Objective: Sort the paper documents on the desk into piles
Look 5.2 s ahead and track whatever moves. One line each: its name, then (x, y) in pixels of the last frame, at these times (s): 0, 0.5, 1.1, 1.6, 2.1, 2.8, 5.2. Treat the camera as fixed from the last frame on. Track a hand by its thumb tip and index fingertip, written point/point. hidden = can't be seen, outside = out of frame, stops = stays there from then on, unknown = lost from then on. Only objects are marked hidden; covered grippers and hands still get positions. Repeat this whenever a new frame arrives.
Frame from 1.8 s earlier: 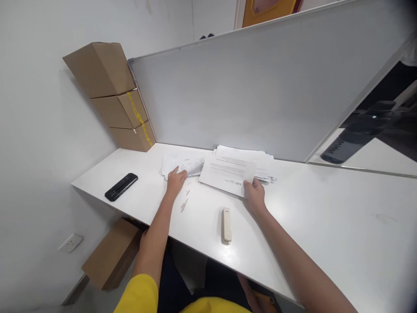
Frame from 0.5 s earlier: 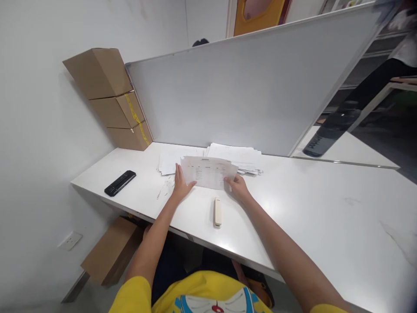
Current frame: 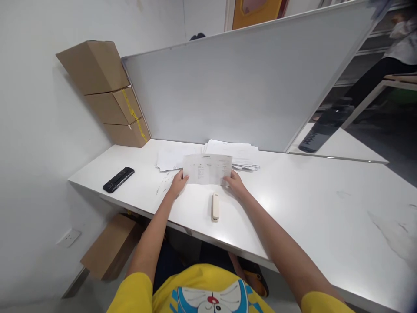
paper set with printed table: (207, 170) (208, 170) (207, 169) (210, 167) (205, 170) (232, 227) hidden
left hand: (188, 176)/(190, 170) (188, 176)/(190, 170) (188, 174)/(189, 176) (190, 172)/(191, 173) (193, 171)/(184, 162) (187, 173)/(193, 173) (222, 218)/(222, 198)
right hand: (223, 177)/(220, 172) (224, 177)/(220, 172) (225, 176)/(220, 172) (224, 174)/(221, 170) (223, 171)/(222, 170) (259, 235)/(255, 224) unknown

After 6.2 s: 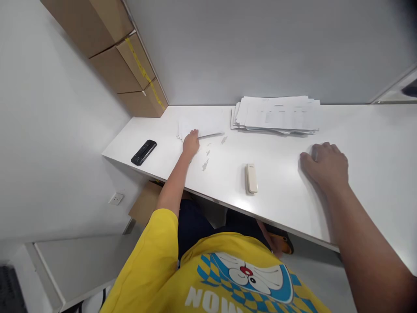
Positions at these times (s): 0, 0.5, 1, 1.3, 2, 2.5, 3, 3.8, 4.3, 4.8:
blank-backed white paper set: (202, 124) (202, 128) (185, 161) (172, 185) (180, 198) (183, 195) (185, 192) (168, 202) (207, 183) (213, 188)
right hand: (305, 153)/(310, 149) (303, 152)/(309, 147) (271, 174)/(263, 172) (205, 171)/(204, 167) (202, 153)/(201, 154) (200, 198)/(199, 202) (209, 188)/(204, 185) (202, 192)/(197, 181) (234, 190)/(239, 187) (241, 190)/(237, 188)

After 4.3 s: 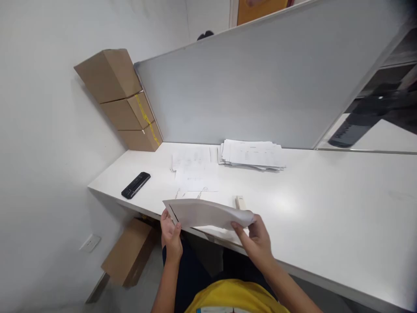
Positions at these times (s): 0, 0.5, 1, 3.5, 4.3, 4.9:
blank-backed white paper set: (207, 215) (213, 220) (246, 262) (259, 154) stops
paper set with dense text: (197, 177) (197, 177) (197, 177) (197, 177) (195, 229) (229, 222)
left hand: (180, 220)/(166, 207) (186, 216)/(180, 209) (206, 231)/(203, 242) (229, 208)/(227, 189) (172, 244)/(170, 238) (198, 219)/(196, 203)
right hand: (232, 223)/(236, 219) (239, 223)/(235, 222) (273, 247)/(268, 249) (301, 201)/(297, 195) (238, 252)/(230, 221) (261, 228)/(249, 206)

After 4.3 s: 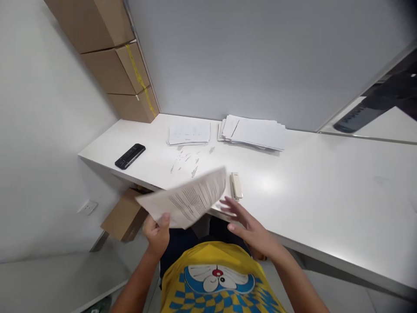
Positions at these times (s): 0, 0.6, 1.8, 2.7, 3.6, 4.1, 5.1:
paper set with dense text: (187, 200) (223, 195) (244, 198) (248, 197) (275, 216) stops
left hand: (164, 212)/(162, 207) (191, 191)/(190, 177) (205, 192)/(201, 191) (209, 187)/(211, 191) (232, 197)/(235, 183) (234, 199)/(246, 189) (231, 199)/(247, 191)
right hand: (226, 220)/(222, 195) (252, 201)/(243, 181) (275, 210)/(270, 210) (275, 212)/(270, 210) (305, 224)/(300, 223) (305, 223)/(300, 221) (307, 222)/(300, 220)

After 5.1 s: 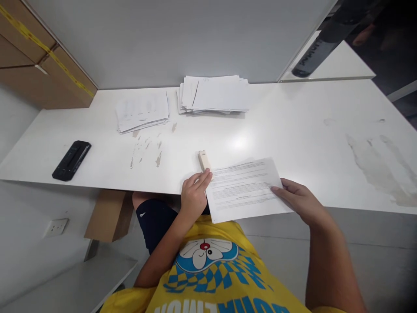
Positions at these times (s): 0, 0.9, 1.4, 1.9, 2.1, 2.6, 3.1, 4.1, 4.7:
paper set with dense text: (245, 190) (245, 188) (230, 141) (216, 101) (211, 102) (216, 102) (221, 97) stops
paper set with scattered print: (143, 110) (143, 110) (143, 110) (143, 110) (141, 113) (164, 134) (186, 144) (184, 138) (178, 145)
left hand: (201, 184)/(214, 173) (207, 186)/(215, 171) (201, 177)/(211, 168) (149, 129)/(151, 118) (157, 127)/(156, 120) (163, 137)/(166, 135) (193, 157)/(196, 153) (157, 125)/(158, 130) (192, 158)/(193, 158)

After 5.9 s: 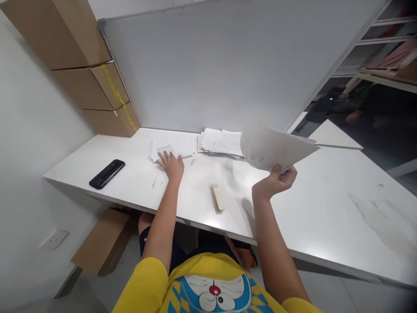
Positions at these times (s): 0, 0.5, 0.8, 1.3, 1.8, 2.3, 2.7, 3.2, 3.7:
paper set with scattered print: (273, 147) (229, 169) (222, 180) (217, 164) (216, 168) (228, 168) (245, 239) (254, 223) (252, 220)
left hand: (183, 157)/(175, 151) (204, 175)/(189, 154) (205, 182)/(197, 158) (198, 175)/(197, 167) (199, 173)/(194, 162) (197, 173)/(192, 169) (197, 174)/(197, 172) (234, 212)/(239, 197) (229, 213)/(236, 199)
right hand: (278, 169)/(280, 167) (237, 182)/(239, 181) (239, 182)/(241, 179) (235, 181)/(235, 176) (234, 178)/(235, 175) (247, 181)/(248, 177) (273, 240)/(267, 230) (279, 230)/(274, 221) (275, 223)/(271, 216)

